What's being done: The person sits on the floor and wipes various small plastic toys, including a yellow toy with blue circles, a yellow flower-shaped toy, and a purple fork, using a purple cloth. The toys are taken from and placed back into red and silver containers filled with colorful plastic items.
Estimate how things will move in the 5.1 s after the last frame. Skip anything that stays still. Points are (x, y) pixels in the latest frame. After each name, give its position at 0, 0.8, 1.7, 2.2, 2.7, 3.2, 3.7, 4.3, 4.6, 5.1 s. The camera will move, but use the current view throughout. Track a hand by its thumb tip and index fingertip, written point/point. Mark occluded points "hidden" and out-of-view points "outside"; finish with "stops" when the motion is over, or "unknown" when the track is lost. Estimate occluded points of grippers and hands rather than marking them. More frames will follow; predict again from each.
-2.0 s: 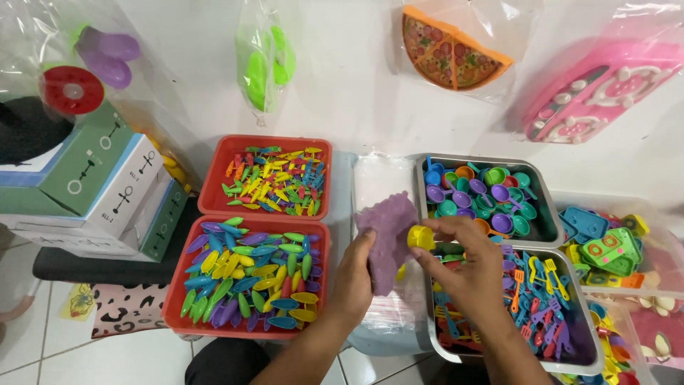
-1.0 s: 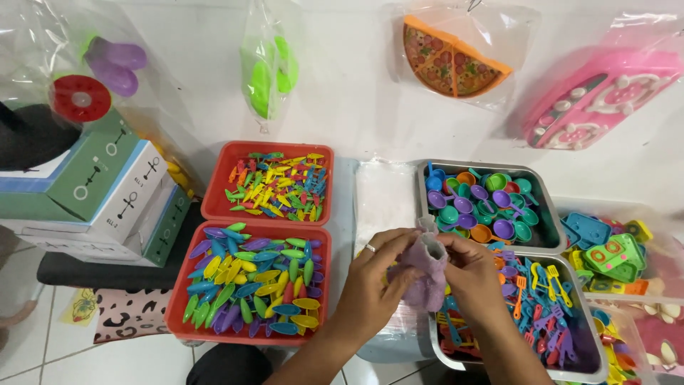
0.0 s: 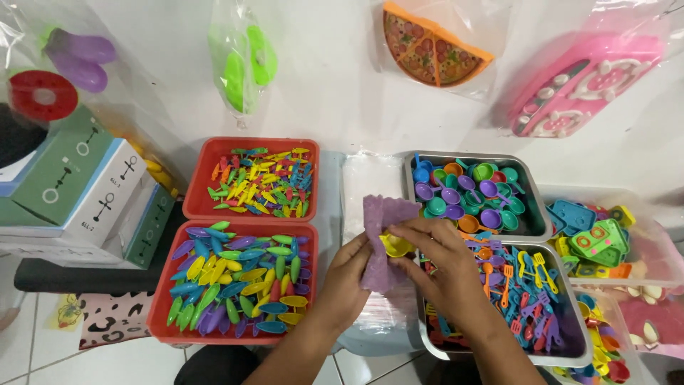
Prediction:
purple cloth: (383, 240) (373, 240) (343, 216) (339, 214) (337, 221) (337, 222) (377, 237) (376, 238) (383, 233) (397, 262)
yellow toy pan: (395, 245) (399, 244) (381, 237) stops
teal toy pan: hidden hidden hidden hidden (450, 183) (463, 199) (403, 249) (394, 235) (397, 233) (392, 236)
left hand: (368, 247)/(383, 231) (350, 225)/(375, 230) (331, 209)/(334, 201) (324, 206)/(332, 204) (319, 217)/(332, 211) (318, 215)/(332, 213) (380, 249)/(379, 248) (371, 239)/(378, 257) (380, 256)/(390, 243) (385, 266)/(387, 248)
right hand: (394, 267)/(390, 229) (396, 263)/(394, 233) (392, 257)/(385, 215) (472, 218)/(467, 198) (446, 193)/(444, 185) (455, 208)/(457, 196) (396, 261)/(387, 248) (396, 247)/(404, 223) (408, 246)/(409, 232) (418, 277)/(407, 264)

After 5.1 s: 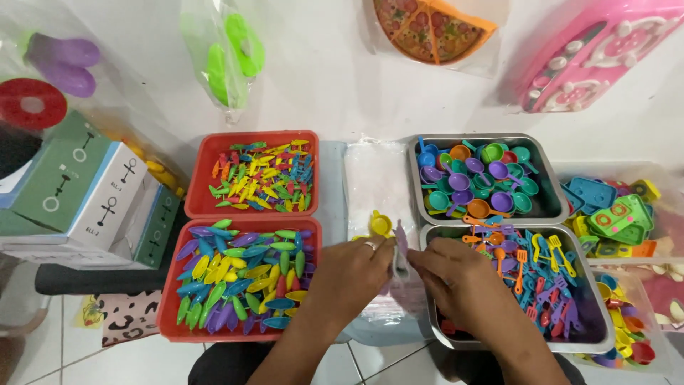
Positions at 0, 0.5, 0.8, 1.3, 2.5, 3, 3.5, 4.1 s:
purple cloth: (399, 255) (374, 237) (370, 237) (373, 232) (377, 243) (377, 232) (361, 220) (385, 246)
teal toy pan: (392, 229) (384, 234) (375, 227) (371, 234) (384, 238) (378, 229) (364, 217) (398, 242)
left hand: (386, 260)/(388, 241) (372, 242)/(372, 229) (363, 239)/(381, 252) (370, 247)/(378, 228) (368, 251)/(372, 241) (372, 240)/(384, 240) (359, 231)/(370, 233) (381, 249)/(393, 240)
right hand: (421, 270)/(410, 257) (403, 268)/(393, 244) (397, 273)/(387, 246) (398, 260)/(385, 239) (407, 265)/(399, 246) (398, 262)/(391, 241) (374, 275)/(368, 238) (398, 254)/(399, 233)

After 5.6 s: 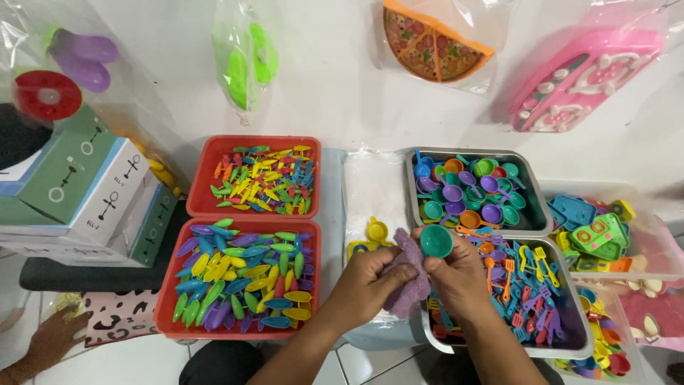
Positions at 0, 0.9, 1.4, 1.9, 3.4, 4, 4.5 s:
purple cloth: (407, 274) (388, 229) (385, 226) (391, 240) (374, 223) (397, 253) (399, 257)
teal toy pan: (435, 241) (401, 233) (390, 232) hidden (386, 227) hidden hidden
left hand: (411, 273)/(411, 279) (387, 252)/(393, 229) (380, 243)/(393, 243) (379, 252)/(385, 230) (382, 241)/(380, 233) (376, 252)/(391, 242) (379, 264)/(393, 233)
right hand: (427, 261)/(419, 236) (410, 251)/(402, 230) (401, 256)/(398, 242) (404, 262)/(402, 257) (392, 252)/(385, 246) (409, 264)/(399, 262) (414, 269)/(409, 262)

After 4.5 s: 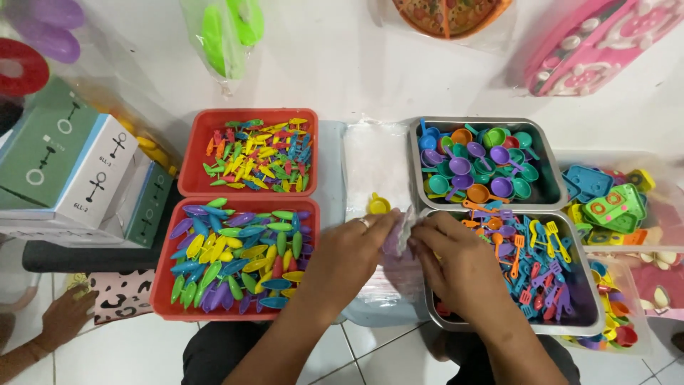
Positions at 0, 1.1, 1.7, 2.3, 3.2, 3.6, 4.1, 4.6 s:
purple cloth: (400, 234) (395, 213) (398, 239) (328, 196) (338, 186) (343, 192) stops
teal toy pan: hidden (389, 208) (417, 214) (398, 242) (371, 200) stops
left hand: (378, 242)/(394, 209) (381, 224)/(393, 225) (395, 231)/(398, 223) (309, 181)/(323, 179) (319, 176)/(322, 178) (322, 179)/(327, 174) (328, 181)/(332, 173) (329, 177)/(332, 169)
right hand: (416, 247)/(411, 239) (405, 243)/(394, 230) (416, 219)/(411, 205) (404, 238)/(401, 227) (476, 270)/(480, 258) (497, 243)/(496, 222) (494, 238)/(490, 206) (496, 235)/(499, 220)

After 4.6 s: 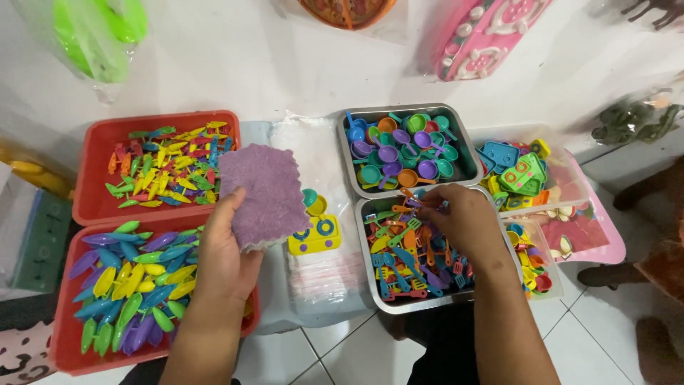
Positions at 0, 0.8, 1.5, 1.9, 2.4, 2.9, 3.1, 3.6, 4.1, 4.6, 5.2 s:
purple cloth: (264, 196) (306, 206) (318, 220) (326, 230) (324, 229) (306, 219) (310, 225) (317, 235) (322, 228) (333, 241) (337, 239)
purple toy utensil set: (417, 202) (414, 201) (336, 203) (355, 213) (365, 224) (330, 195) (335, 192) (351, 207) (360, 223) (354, 227) (357, 236)
left hand: (244, 181)/(250, 172) (289, 201)/(280, 198) (325, 227)/(320, 210) (322, 218)/(323, 231) (318, 216)/(322, 239) (313, 220)/(312, 212) (312, 221)/(316, 207) (333, 230)/(322, 227) (316, 216)/(308, 256) (329, 243)/(334, 245) (338, 256)/(343, 238)
right hand: (424, 218)/(425, 204) (433, 192)/(438, 178) (338, 225)/(349, 206) (370, 192)/(360, 189) (351, 214)/(360, 214) (342, 224)/(364, 212) (348, 220)/(361, 190) (347, 210)/(368, 186) (361, 214)/(362, 204) (349, 215)/(358, 196) (351, 220)/(352, 205)

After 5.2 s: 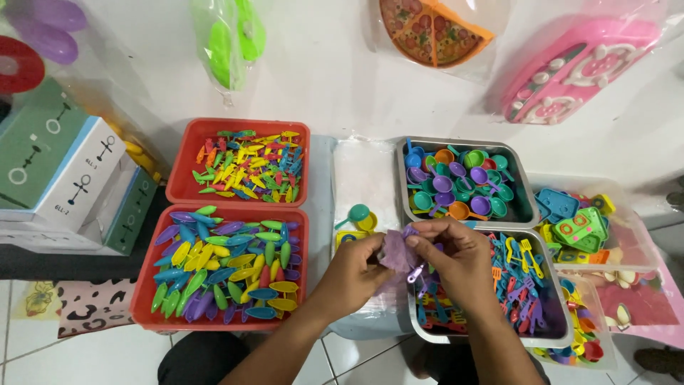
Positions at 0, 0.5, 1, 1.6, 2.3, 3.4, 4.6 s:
purple cloth: (397, 256) (391, 259) (386, 252) (386, 242) (384, 260) (376, 231) (387, 255)
purple toy utensil set: (415, 257) (407, 254) (416, 246) (421, 227) (406, 242) (399, 230) (417, 266)
left hand: (396, 272)/(403, 257) (394, 263)/(394, 255) (386, 247)/(392, 240) (380, 229)/(388, 233) (396, 254)/(385, 246) (366, 231)/(378, 227) (401, 254)/(393, 261)
right hand: (410, 242)/(412, 227) (407, 246)/(404, 234) (406, 253)/(399, 229) (438, 223)/(439, 215) (416, 241)/(417, 229) (416, 239)/(417, 233) (428, 241)/(428, 231)

